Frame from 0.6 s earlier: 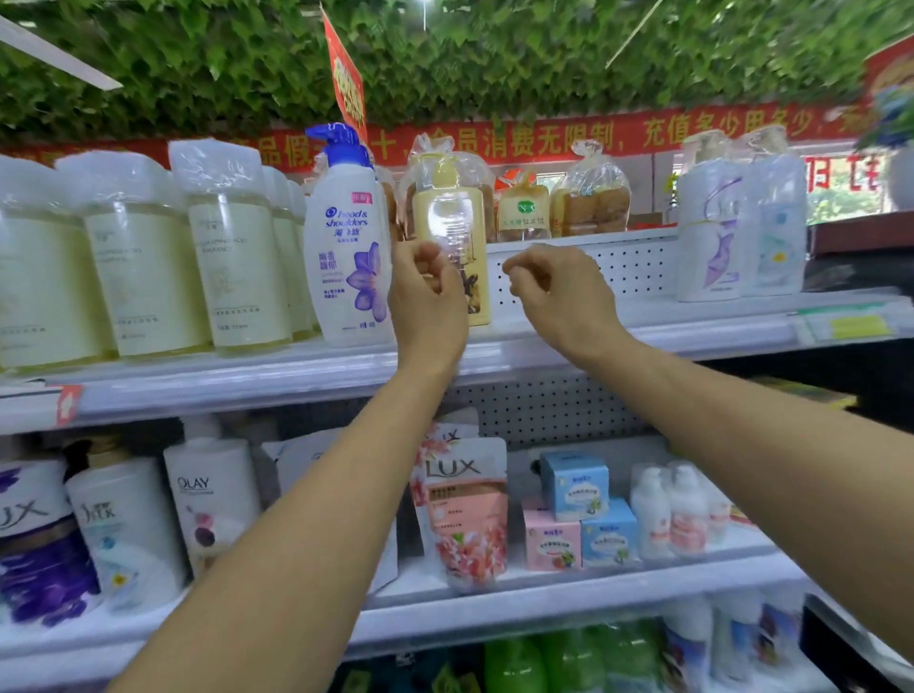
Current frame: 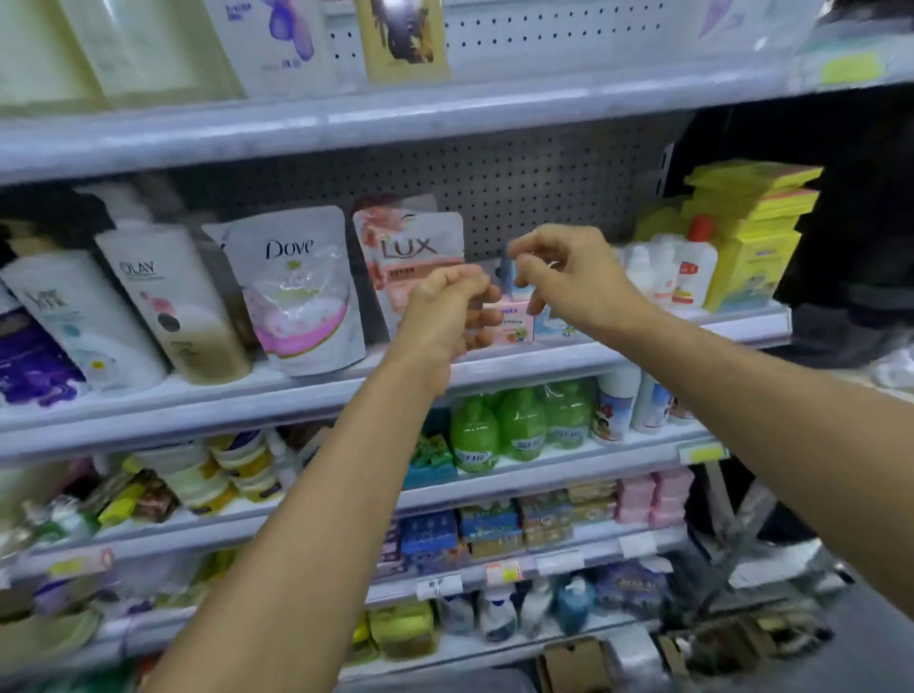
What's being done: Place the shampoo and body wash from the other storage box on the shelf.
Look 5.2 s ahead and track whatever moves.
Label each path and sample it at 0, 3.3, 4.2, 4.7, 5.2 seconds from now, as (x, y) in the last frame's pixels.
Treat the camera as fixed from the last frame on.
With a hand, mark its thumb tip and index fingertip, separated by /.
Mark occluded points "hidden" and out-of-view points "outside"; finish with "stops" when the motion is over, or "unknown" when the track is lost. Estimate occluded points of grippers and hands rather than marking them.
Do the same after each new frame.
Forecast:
yellow pump shampoo bottle with a figure on the label: hidden outside (656, 612) (668, 528) (663, 453)
left hand: (481, 280)/(486, 276) outside (694, 650)/(624, 581) (653, 524)/(674, 533) (650, 454)/(641, 453)
right hand: (526, 261)/(510, 260) outside (617, 532)/(617, 545) (653, 471)/(632, 457) (690, 417)/(654, 405)

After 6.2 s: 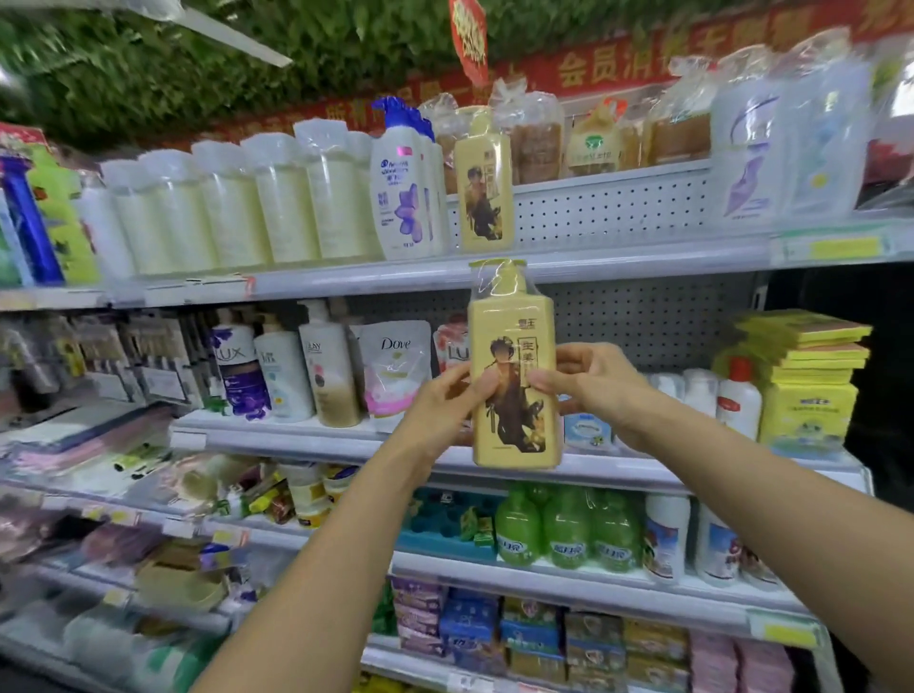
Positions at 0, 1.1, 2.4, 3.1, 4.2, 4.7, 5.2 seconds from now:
yellow pump shampoo bottle with a figure on the label: (514, 374) (459, 168) (473, 183) (474, 183) (456, 185) (456, 185) hidden
left hand: (499, 371)/(503, 370) (452, 171)/(457, 166) (476, 217)/(458, 184) (480, 233)/(480, 217) (458, 243)/(448, 227) (504, 381)/(509, 376) (570, 542)/(576, 537)
right hand: (525, 376)/(527, 363) (477, 175)/(476, 160) (486, 208)/(486, 190) (487, 213)/(482, 207) (520, 238)/(510, 222) (552, 395)/(542, 385) (617, 563)/(606, 554)

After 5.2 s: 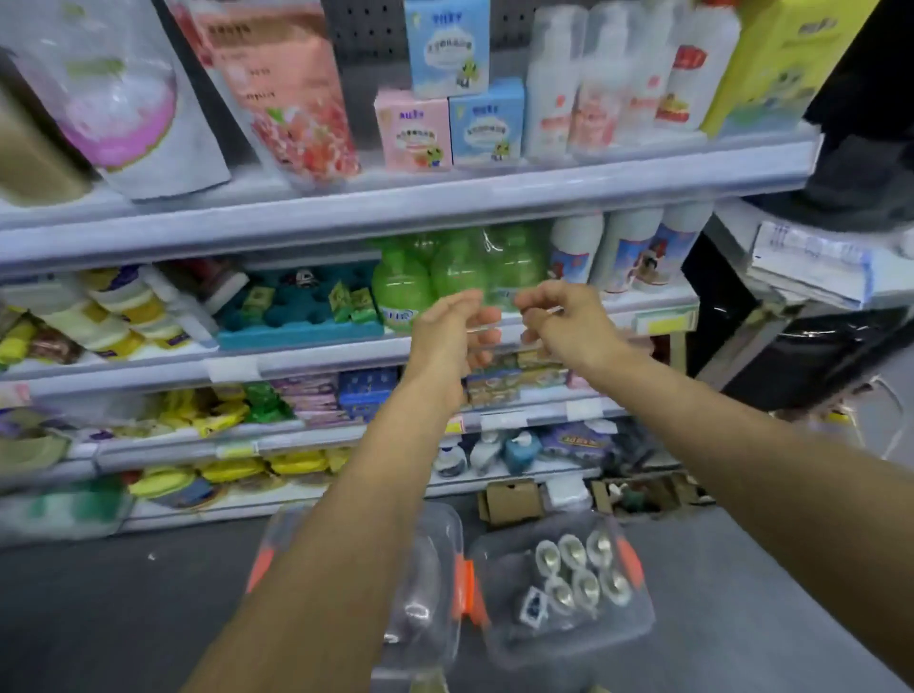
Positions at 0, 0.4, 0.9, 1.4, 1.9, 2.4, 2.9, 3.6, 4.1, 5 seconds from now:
pale yellow clear bottle with a white cap: (533, 607) (533, 607) (533, 607) (533, 607) (535, 610) (538, 605) (551, 574) (596, 482) (638, 345) (229, 272)
left hand: (474, 302)/(483, 295) (539, 432)/(545, 429) (527, 555)/(536, 552) (529, 625)/(531, 621) (547, 619)/(528, 602) (542, 618)/(530, 600) (549, 589)/(538, 568) (567, 414)/(553, 413) (591, 362)/(609, 368) (250, 378)/(235, 295)
right hand: (531, 311)/(517, 304) (581, 433)/(568, 431) (571, 556)/(563, 557) (568, 604)/(554, 595) (547, 610)/(523, 584) (544, 607)/(533, 589) (568, 596)/(539, 552) (574, 504)/(556, 447) (637, 351)/(583, 323) (149, 282)/(196, 236)

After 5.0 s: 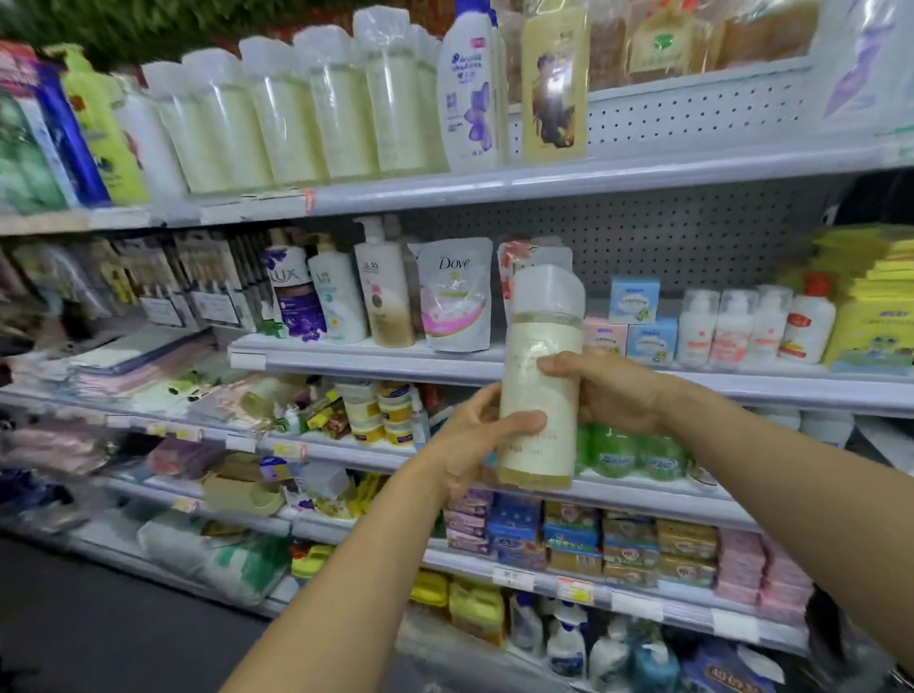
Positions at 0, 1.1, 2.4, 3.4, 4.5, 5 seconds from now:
pale yellow clear bottle with a white cap: (541, 379) (396, 212) (358, 73) (365, 82) (304, 90) (303, 97)
left hand: (545, 419)/(531, 391) (404, 253)/(404, 227) (368, 115)/(374, 94) (381, 126)/(385, 101) (323, 130)/(323, 104) (322, 136)/(324, 115)
right hand: (531, 372)/(524, 365) (387, 228)/(411, 217) (353, 94)/(376, 92) (357, 100)/(383, 97) (302, 107)/(325, 106) (300, 112)/(326, 108)

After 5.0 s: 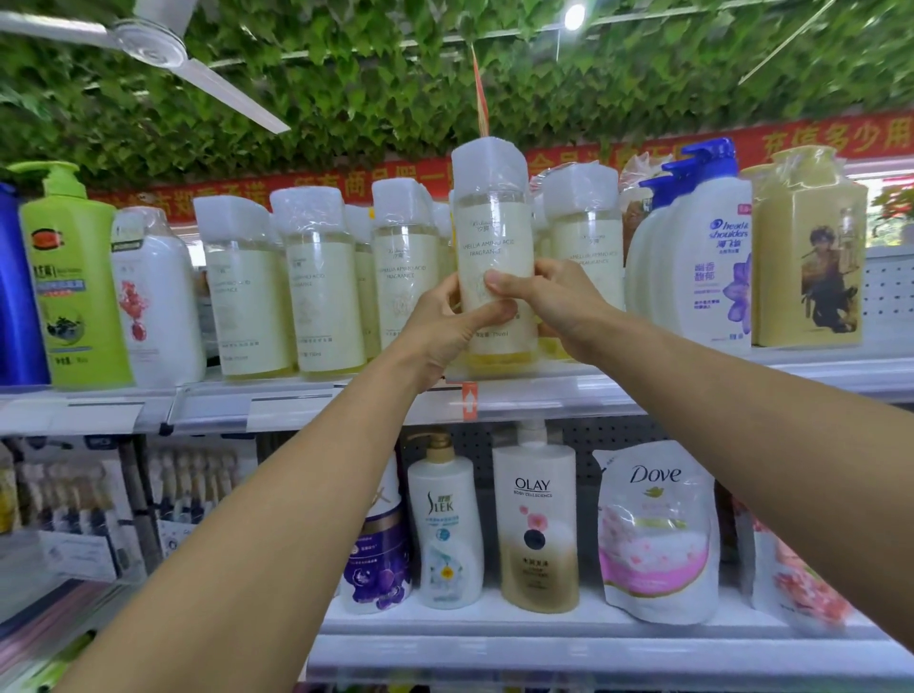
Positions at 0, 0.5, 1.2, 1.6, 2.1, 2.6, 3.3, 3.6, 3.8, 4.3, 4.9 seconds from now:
left hand: (514, 308)/(496, 277) (517, 311)/(497, 282) (514, 323)/(498, 291) (516, 319)/(489, 290) (509, 330)/(481, 292) (514, 406)/(507, 394) outside outside outside outside outside
right hand: (485, 273)/(497, 269) (488, 275)/(502, 269) (479, 303)/(491, 291) (484, 304)/(496, 293) (509, 319)/(514, 316) (639, 390)/(619, 377) outside outside outside outside outside

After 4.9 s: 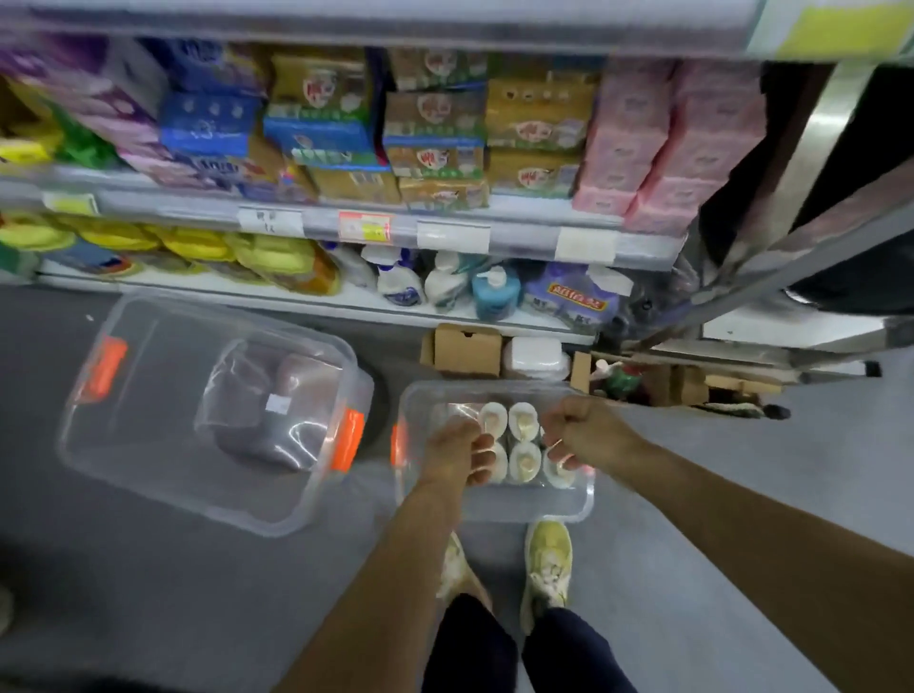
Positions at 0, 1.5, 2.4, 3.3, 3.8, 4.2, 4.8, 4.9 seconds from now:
twin pack of white Slek bottles with gold pumps: (493, 440) (470, 452) (447, 434) (233, 440) hidden hidden hidden hidden
left hand: (478, 426)/(487, 431) (468, 463)/(458, 468) (426, 457)/(417, 449) unknown
right hand: (549, 425)/(542, 433) (466, 427)/(452, 416) (468, 420)/(464, 401) unknown

